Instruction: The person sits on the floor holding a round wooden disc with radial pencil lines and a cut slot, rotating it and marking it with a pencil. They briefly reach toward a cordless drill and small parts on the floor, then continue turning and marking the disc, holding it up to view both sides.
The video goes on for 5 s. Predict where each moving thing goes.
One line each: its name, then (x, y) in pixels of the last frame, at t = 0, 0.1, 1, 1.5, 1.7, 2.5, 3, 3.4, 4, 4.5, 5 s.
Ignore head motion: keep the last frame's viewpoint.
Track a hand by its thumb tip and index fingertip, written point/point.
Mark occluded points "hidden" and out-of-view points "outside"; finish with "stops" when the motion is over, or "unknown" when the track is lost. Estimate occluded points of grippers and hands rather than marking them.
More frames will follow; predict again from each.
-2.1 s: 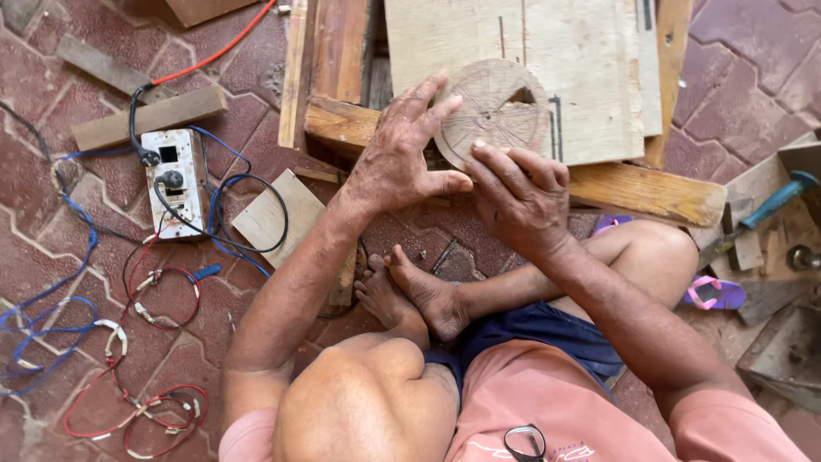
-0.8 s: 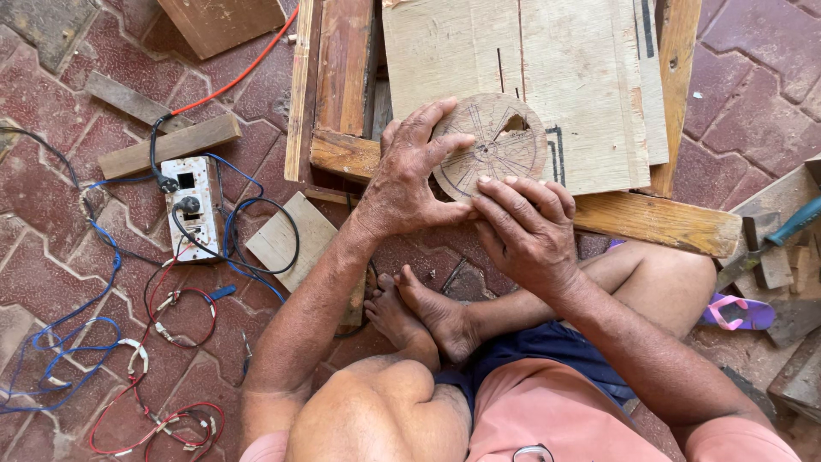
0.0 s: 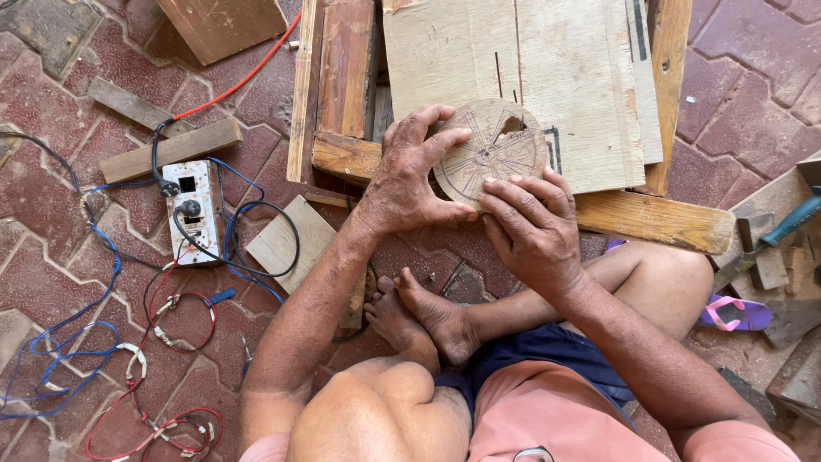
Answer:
left hand: (474, 218)/(466, 132) (473, 217)/(465, 133) (479, 220)/(462, 141) (482, 221)/(462, 144) (482, 223)/(463, 145) (484, 223)/(462, 148) (486, 223)/(463, 151) (490, 225)/(462, 152) (495, 226)/(462, 153) (497, 230)/(462, 155) (497, 238)/(463, 158)
right hand: (486, 215)/(484, 197) (485, 215)/(484, 196) (491, 216)/(491, 202) (493, 218)/(493, 203) (494, 219)/(494, 204) (497, 219)/(497, 205) (500, 220)/(499, 206) (501, 221)/(501, 207) (504, 221)/(504, 207) stops

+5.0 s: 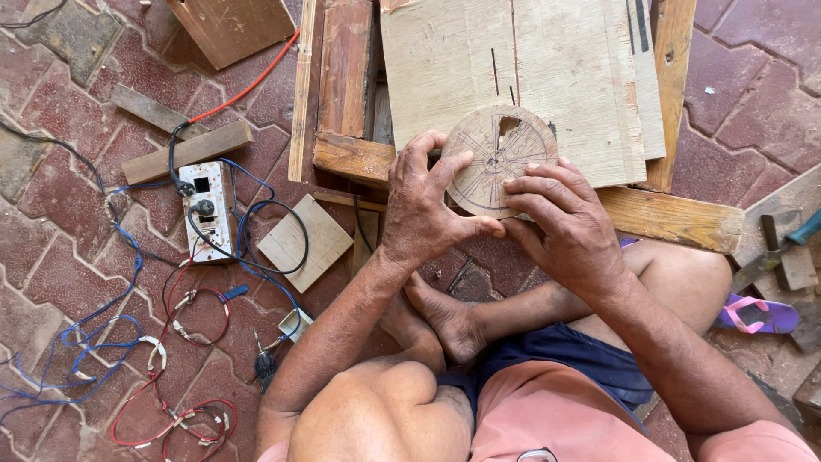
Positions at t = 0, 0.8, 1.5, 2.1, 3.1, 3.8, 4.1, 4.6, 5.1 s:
round wooden disc with pencil lines and cut slot: (500, 162) (504, 163) (508, 163) (505, 158) (510, 167) (514, 167) (516, 164) stops
left hand: (502, 236)/(466, 155) (484, 229)/(470, 163) (494, 232)/(473, 171) (485, 219)/(465, 173) (493, 234)/(468, 187) (501, 234)/(472, 169) (505, 234)/(472, 170) stops
right hand: (508, 225)/(511, 203) (514, 223)/(521, 204) (527, 221)/(533, 202) (520, 223)/(524, 188) (524, 231)/(531, 200) (522, 228)/(532, 193) stops

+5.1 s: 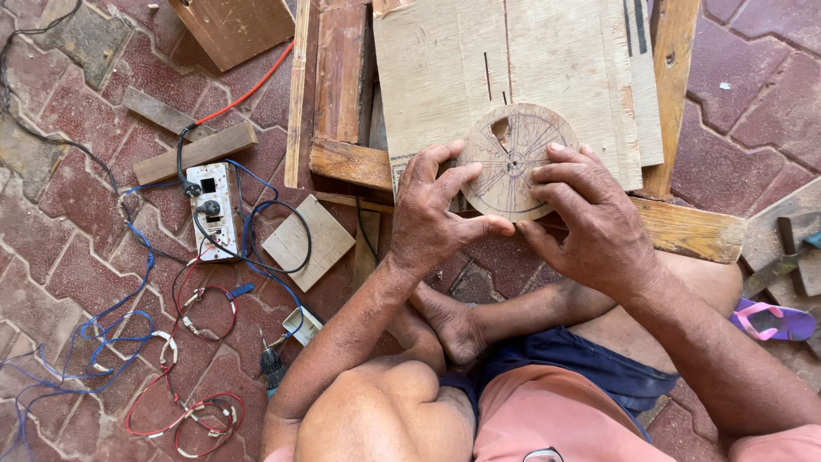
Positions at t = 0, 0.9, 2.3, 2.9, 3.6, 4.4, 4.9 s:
left hand: (509, 235)/(474, 170) (508, 230)/(474, 166) (503, 217)/(474, 160) (504, 215)/(475, 156) stops
right hand: (525, 227)/(533, 191) (524, 224)/(533, 190) (521, 219)/(529, 185) (520, 215)/(530, 179) (523, 213)/(529, 179) stops

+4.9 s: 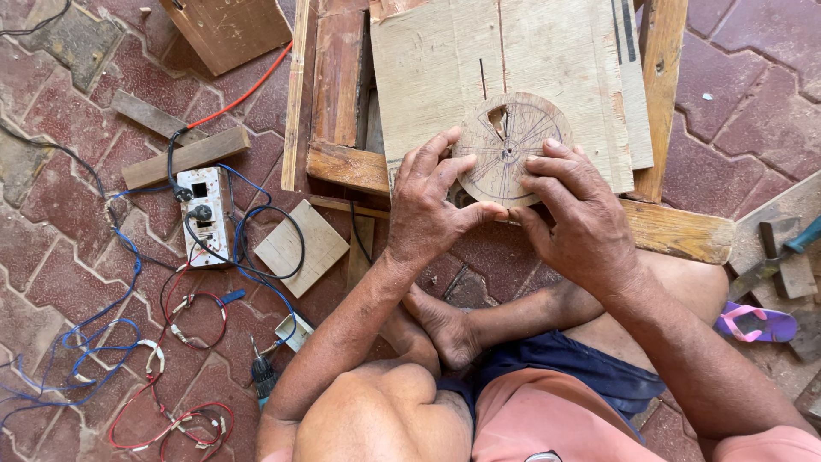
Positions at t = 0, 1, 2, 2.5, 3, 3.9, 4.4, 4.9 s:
left hand: (503, 216)/(470, 161) (500, 216)/(477, 161) (511, 211)/(481, 164) (510, 210)/(482, 164) (503, 210)/(480, 169) stops
right hand: (519, 213)/(524, 182) (524, 210)/(529, 177) (538, 203)/(540, 177) (535, 206)/(542, 176) (525, 209)/(539, 174) (528, 206)/(542, 172) (531, 203)/(543, 169) (535, 202)/(545, 169)

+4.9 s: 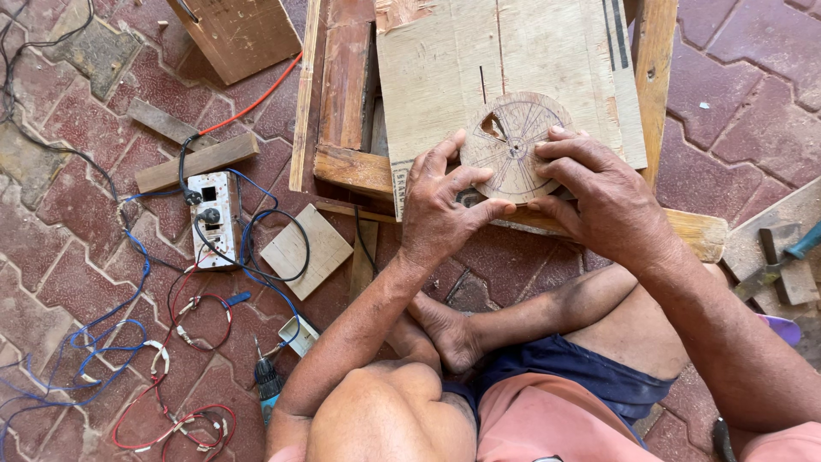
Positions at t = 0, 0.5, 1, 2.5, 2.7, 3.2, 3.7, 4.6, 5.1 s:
round wooden disc with pencil lines and cut slot: (517, 148) (518, 147) (516, 146) (527, 148) (518, 185) (449, 252) (423, 268) (421, 287) (422, 289)
left hand: (510, 211)/(486, 177) (513, 210)/(487, 175) (509, 208)/(485, 174) (505, 216)/(481, 186) (488, 249)/(468, 219) (427, 305)/(408, 276) (410, 327)/(382, 297) (398, 303)/(383, 260) (401, 300)/(390, 265)
right hand: (535, 206)/(544, 173) (538, 204)/(543, 172) (535, 204)/(544, 173) (534, 214)/(582, 163) (519, 246)/(567, 207) (471, 301)/(488, 266) (457, 294)/(472, 234) (448, 315)/(457, 260) (451, 316)/(458, 265)

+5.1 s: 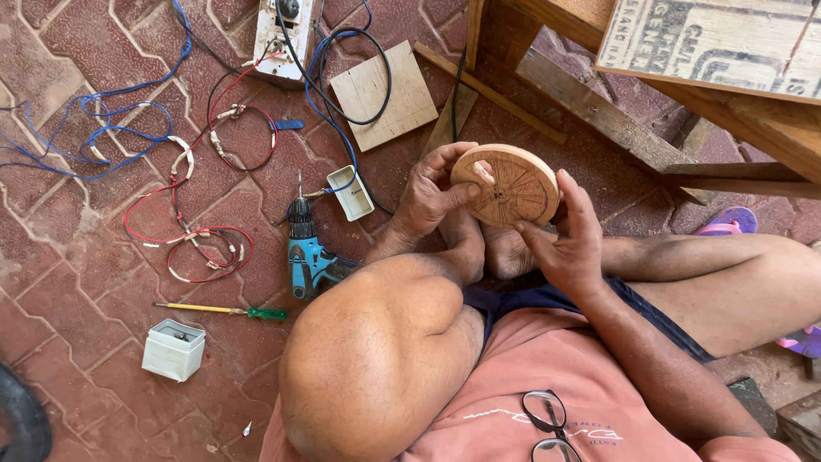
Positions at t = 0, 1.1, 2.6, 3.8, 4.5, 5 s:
round wooden disc with pencil lines and cut slot: (504, 186) (514, 190) (653, 139) (741, 31) (727, 47) (719, 54)
left hand: (477, 190)/(477, 148) (472, 205)/(503, 168) (572, 151)/(599, 70) (657, 108)/outside (645, 116)/outside (644, 121)/outside
right hand: (520, 226)/(561, 173) (491, 246)/(496, 220) (595, 216)/(703, 172) (691, 120)/outside (685, 128)/outside (681, 130)/(807, 51)

